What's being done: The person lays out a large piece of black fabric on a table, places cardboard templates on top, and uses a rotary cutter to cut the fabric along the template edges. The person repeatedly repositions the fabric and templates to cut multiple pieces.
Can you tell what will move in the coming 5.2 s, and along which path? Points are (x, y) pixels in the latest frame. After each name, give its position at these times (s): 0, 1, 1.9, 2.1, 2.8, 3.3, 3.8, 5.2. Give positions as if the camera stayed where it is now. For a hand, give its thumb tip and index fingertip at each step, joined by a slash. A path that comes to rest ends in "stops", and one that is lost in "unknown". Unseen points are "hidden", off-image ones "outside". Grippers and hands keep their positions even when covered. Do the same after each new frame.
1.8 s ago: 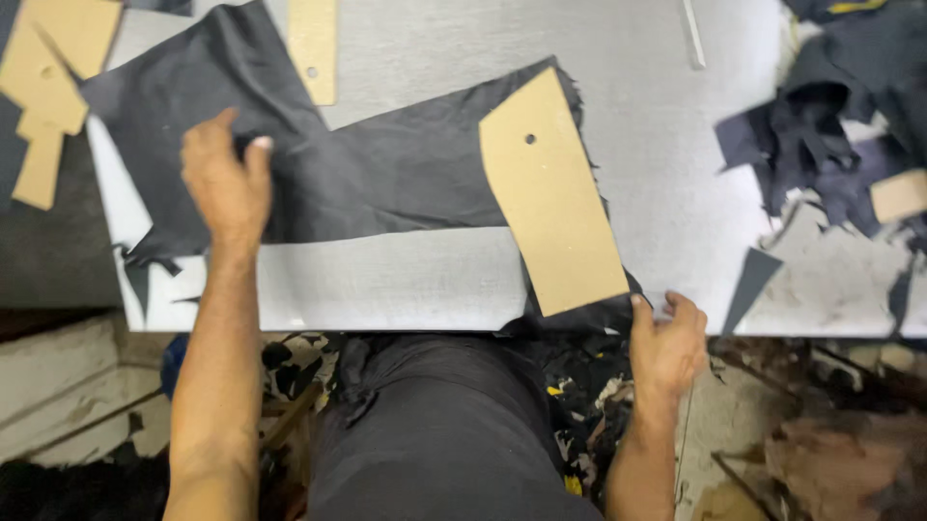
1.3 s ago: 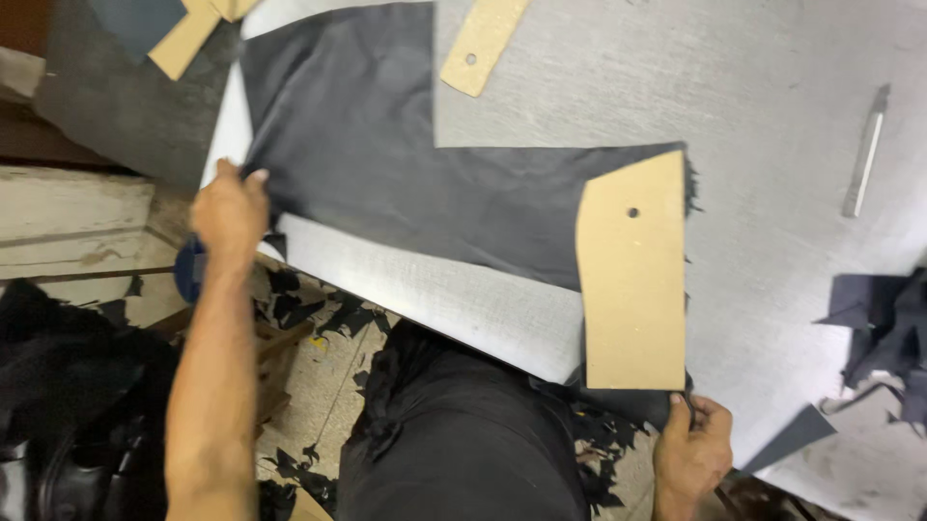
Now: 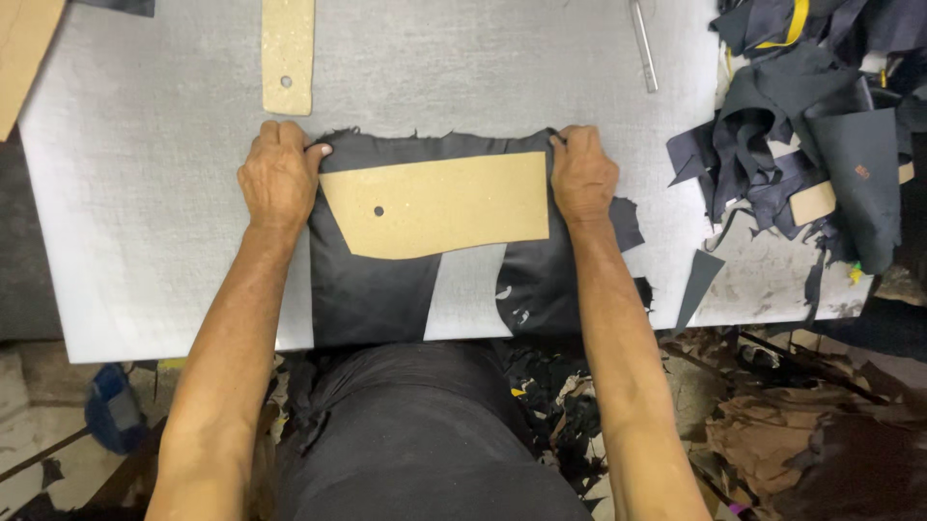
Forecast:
large black leather piece: (391, 278) (457, 217) (444, 177) (445, 179) (413, 198) (328, 237) (312, 249) (362, 228)
wide curved cardboard template: (442, 204) (394, 159) (544, 254) (551, 266) (523, 270) (484, 219) (458, 205) (296, 220)
left hand: (327, 147)/(301, 148) (411, 208)/(398, 152) (523, 291)/(554, 274) (531, 298)/(562, 283) (328, 187)/(299, 191) (195, 366)/(186, 361) (280, 285)/(271, 266) (328, 266)/(306, 225)
right hand: (556, 134)/(567, 135) (672, 345)/(685, 349) (578, 357)/(577, 352) (574, 360)/(577, 362) (547, 153)/(572, 137) (368, 125)/(373, 117) (471, 255)/(491, 215) (331, 353)/(331, 308)

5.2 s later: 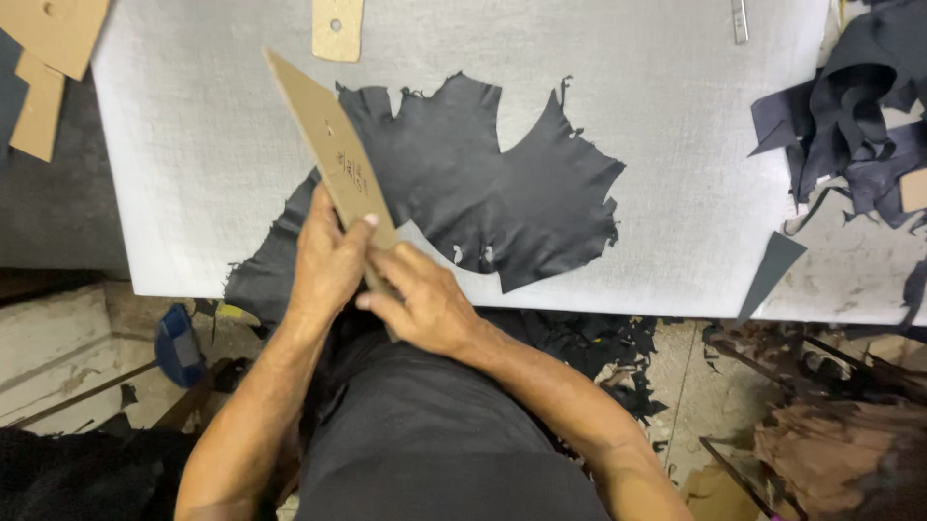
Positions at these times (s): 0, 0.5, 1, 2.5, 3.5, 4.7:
large black leather piece: (406, 181) (406, 181) (406, 181) (333, 214) (319, 231) (319, 231)
wide curved cardboard template: (340, 166) (474, 193) (476, 185) (460, 193) (469, 188) (479, 194)
left hand: (369, 217)/(350, 174) (472, 265)/(484, 215) (376, 201)/(375, 168) (530, 242)/(527, 188) (478, 210)/(481, 162) (398, 219)/(388, 177)
right hand: (367, 303)/(370, 259) (484, 329)/(482, 307) (500, 287)/(516, 257) (537, 163)/(529, 141) (531, 292)/(535, 266) (524, 277)/(537, 254)

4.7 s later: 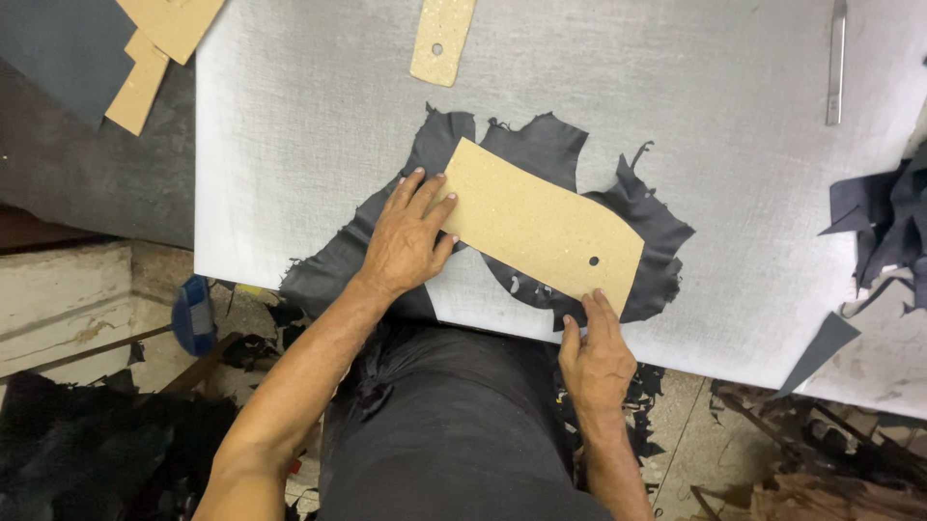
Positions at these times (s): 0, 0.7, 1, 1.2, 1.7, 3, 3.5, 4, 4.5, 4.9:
large black leather piece: (365, 239) (395, 235) (387, 243) stops
metal cutting knife: (837, 61) (837, 61) (837, 61) (837, 61) (837, 61) (837, 61) (837, 61) (768, 17) (511, 104) (627, 101)
left hand: (455, 238)/(452, 197) (530, 250)/(505, 186) (528, 249)/(502, 185) (515, 245)/(503, 178) (518, 250)/(491, 182) (524, 263)/(485, 180) (525, 261)/(486, 184) (549, 258)/(507, 183) (566, 260)/(525, 189) (563, 266)/(524, 192)
right hand: (572, 316)/(589, 295) (494, 136)/(501, 136) (511, 133)/(518, 114) (512, 256)/(510, 238) (560, 352)/(570, 327) (574, 356)/(581, 343) (639, 308)/(639, 301) (762, 54)/(759, 37) (545, 116)/(527, 96) (648, 126)/(638, 97)

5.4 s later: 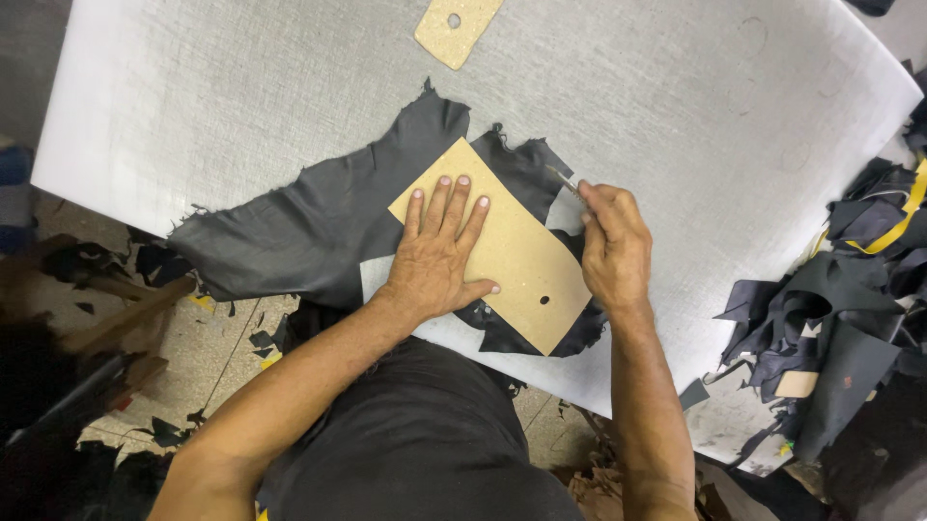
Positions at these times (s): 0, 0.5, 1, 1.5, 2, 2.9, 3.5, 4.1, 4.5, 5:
wide curved cardboard template: (492, 246) (496, 245) (513, 252) (508, 249) (494, 247) (474, 231) (478, 236) (483, 242) (488, 243) (501, 256)
metal cutting knife: (577, 188) (503, 186) (352, 179) (487, 89) (478, 154) (624, 287) (660, 378) (559, 414) (557, 468) (416, 268)
left hand: (499, 289)/(481, 199) (503, 292)/(487, 200) (513, 288)/(497, 209) (513, 288)/(499, 206) (504, 292)/(488, 200) (530, 329)/(563, 285) (522, 333)/(564, 290) (528, 334)/(568, 294) (527, 332)/(565, 296) (439, 185)/(490, 200)
right hand: (590, 214)/(581, 187) (561, 203)/(534, 182) (462, 195)/(436, 180) (535, 125)/(510, 108) (506, 187)/(494, 150) (579, 281)/(576, 245) (601, 370)/(606, 347) (522, 427)/(530, 403) (552, 454)/(549, 471) (432, 284)/(431, 251)

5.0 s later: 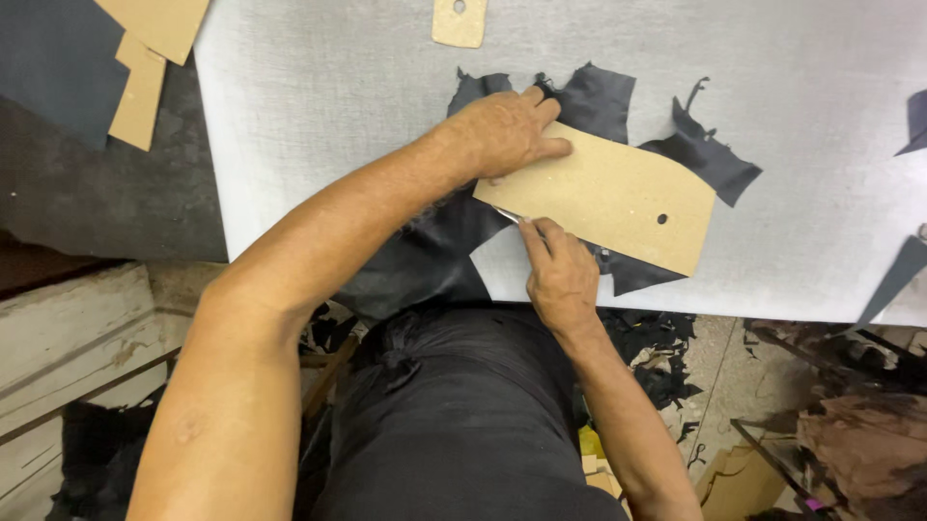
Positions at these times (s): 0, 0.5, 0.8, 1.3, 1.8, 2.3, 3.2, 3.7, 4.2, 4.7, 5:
wide curved cardboard template: (598, 195) (591, 200) (592, 199) (568, 211) outside hidden hidden hidden hidden hidden hidden
metal cutting knife: (513, 217) (509, 221) (713, 298) (640, 276) (694, 326) (745, 374) (773, 278) outside (885, 128) outside (829, 213)
black leather scrap with red stamp: outside outside outside outside outside outside (903, 183) outside (713, 8) outside outside
left hand: (510, 157)/(564, 148) (524, 160)/(566, 159) (498, 162)/(563, 162) (492, 194)/(559, 152) (592, 279)/(620, 269) (575, 247)/(591, 224) (703, 205)/(688, 176) (624, 15)/(631, 4) (692, 64)/(680, 45) outside (796, 167)/(883, 66)
right hand: (542, 249)/(528, 218) (538, 255)/(524, 221) (741, 314)/(714, 290) (625, 274)/(628, 279) outside/(627, 510) (745, 368)/(752, 362) (771, 277)/(785, 247) outside (894, 139)/(910, 115) outside (854, 186)/(866, 158)

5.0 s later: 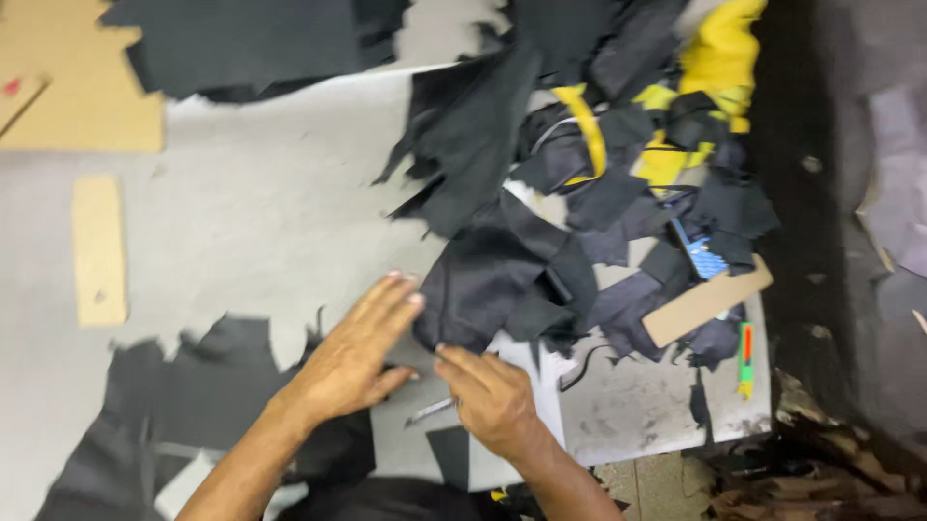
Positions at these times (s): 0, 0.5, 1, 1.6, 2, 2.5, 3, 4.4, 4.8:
large black leather piece: (109, 456) (109, 456) (109, 456) (109, 456) (109, 456) (109, 456) (109, 456) (132, 476) (130, 486)
metal cutting knife: (433, 411) (540, 430) (400, 396) (386, 440) (315, 287) (438, 19) (470, 463) (567, 211) (230, 466)
matte black leather panel: (471, 289) (389, 455) (279, 405) (265, 423) (256, 312) (195, 34) stops
smooth black leather panel: (232, 408) (232, 408) (252, 419) (278, 432) (279, 325) (248, 53) hidden hidden hidden
triangular dark leather scrap: (450, 454) (450, 454) (450, 454) (450, 454) (450, 454) (450, 454) (429, 473) hidden hidden
long ragged black leather scrap: hidden (420, 348) (420, 348) (420, 348) (420, 348) (420, 348) (478, 347) hidden hidden
squarish black leather offcut: (232, 340) (232, 340) (232, 340) (232, 340) (232, 340) (232, 340) (270, 371) hidden hidden
left hand: (408, 373)/(418, 299) (286, 497)/(293, 482) (217, 379)/(191, 361) (219, 391)/(205, 378) (251, 349)/(269, 326) (130, 104)/(115, 74) (275, 356)/(265, 342) outside (128, 478)/(133, 483)
right hand: (458, 378)/(446, 361) (518, 438)/(527, 405) (387, 407)/(416, 393) (383, 424)/(367, 398) (327, 259)/(284, 242) (439, 56)/(427, 25) (462, 459)/(488, 457) (566, 230)/(575, 212) (229, 457)/(182, 427)

